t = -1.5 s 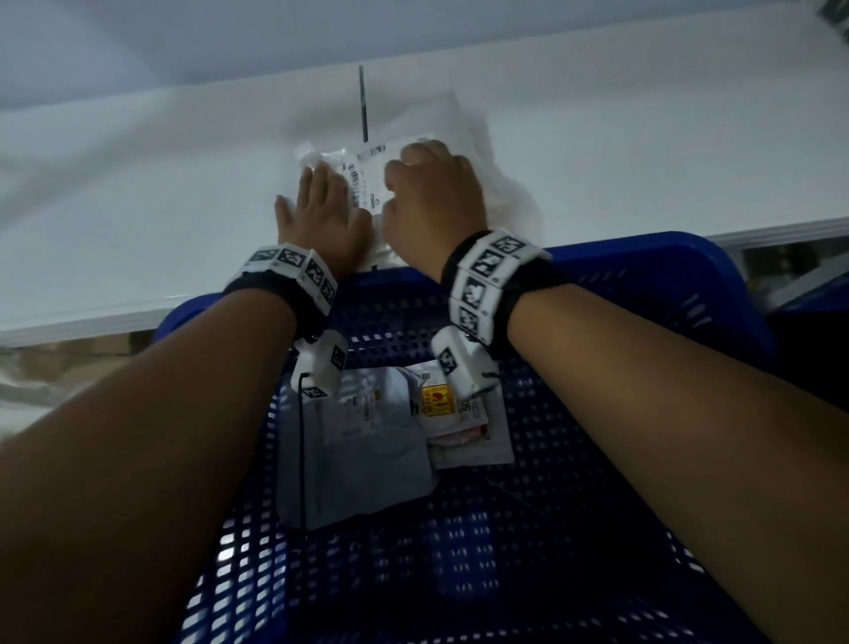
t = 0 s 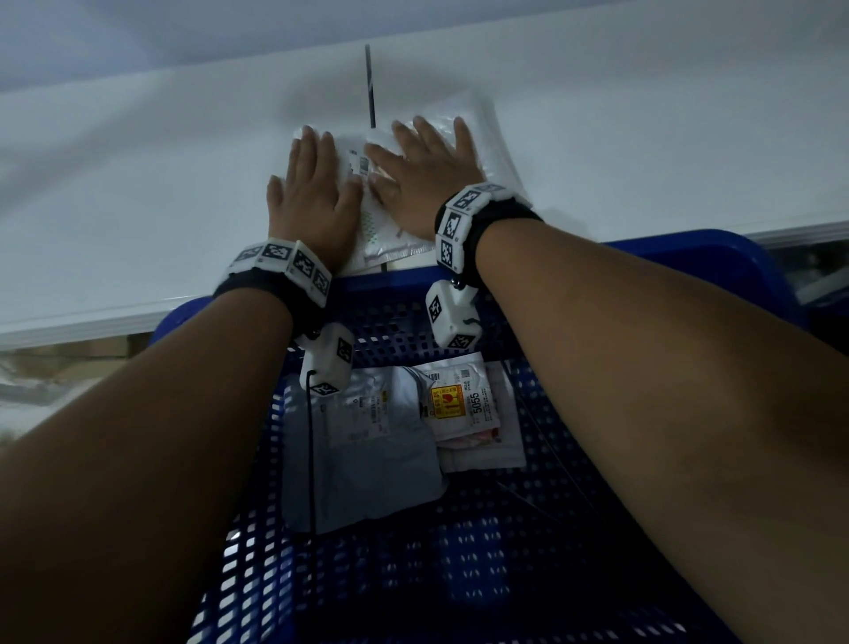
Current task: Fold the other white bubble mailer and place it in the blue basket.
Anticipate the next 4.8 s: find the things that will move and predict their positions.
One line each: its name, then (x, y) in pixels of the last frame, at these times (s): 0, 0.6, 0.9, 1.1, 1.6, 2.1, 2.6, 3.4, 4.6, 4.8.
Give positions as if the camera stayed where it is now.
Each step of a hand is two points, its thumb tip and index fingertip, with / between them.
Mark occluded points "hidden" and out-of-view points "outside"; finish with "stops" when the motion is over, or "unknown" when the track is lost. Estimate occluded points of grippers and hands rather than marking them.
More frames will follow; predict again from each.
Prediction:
white bubble mailer with barcode label: (405, 185) (410, 185) (410, 187) (445, 192) (481, 188) (483, 192) (473, 190) (470, 190) (490, 176) (485, 170)
left hand: (354, 175)/(325, 134) (371, 191)/(371, 143) (376, 196)/(369, 151) (409, 198)/(405, 154) (448, 215)/(429, 149) (443, 190)/(426, 149) (440, 184)/(420, 144) (438, 184)/(419, 145) (382, 184)/(377, 202) (392, 186)/(382, 179)
right hand: (377, 174)/(372, 142) (382, 174)/(378, 143) (399, 168)/(403, 132) (439, 174)/(446, 135) (380, 170)/(384, 151) (517, 154)/(532, 114) (510, 175)/(518, 137) (480, 153)/(492, 118) (566, 177)/(579, 146) (564, 183)/(562, 171)

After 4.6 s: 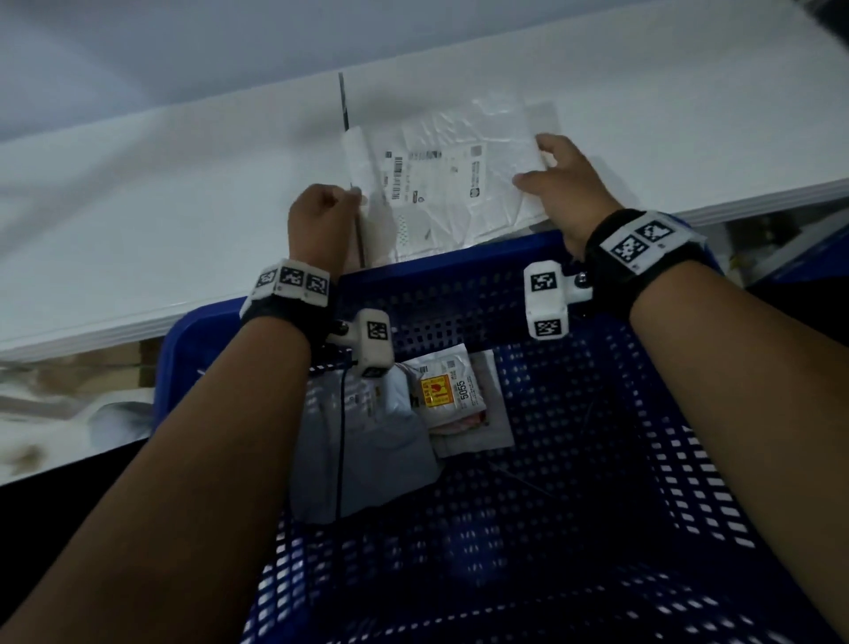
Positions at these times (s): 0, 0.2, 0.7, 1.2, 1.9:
white bubble mailer with barcode label: (448, 179) (441, 175) (429, 345) (357, 429) (356, 428)
left hand: (356, 193)/(352, 208) (363, 194)/(356, 189) (355, 386)/(348, 383) (291, 459)/(277, 423) (360, 441)/(344, 392)
right hand: (514, 175)/(524, 148) (510, 180)/(506, 171) (501, 366)/(491, 365) (410, 436)/(425, 436) (380, 457)/(368, 412)

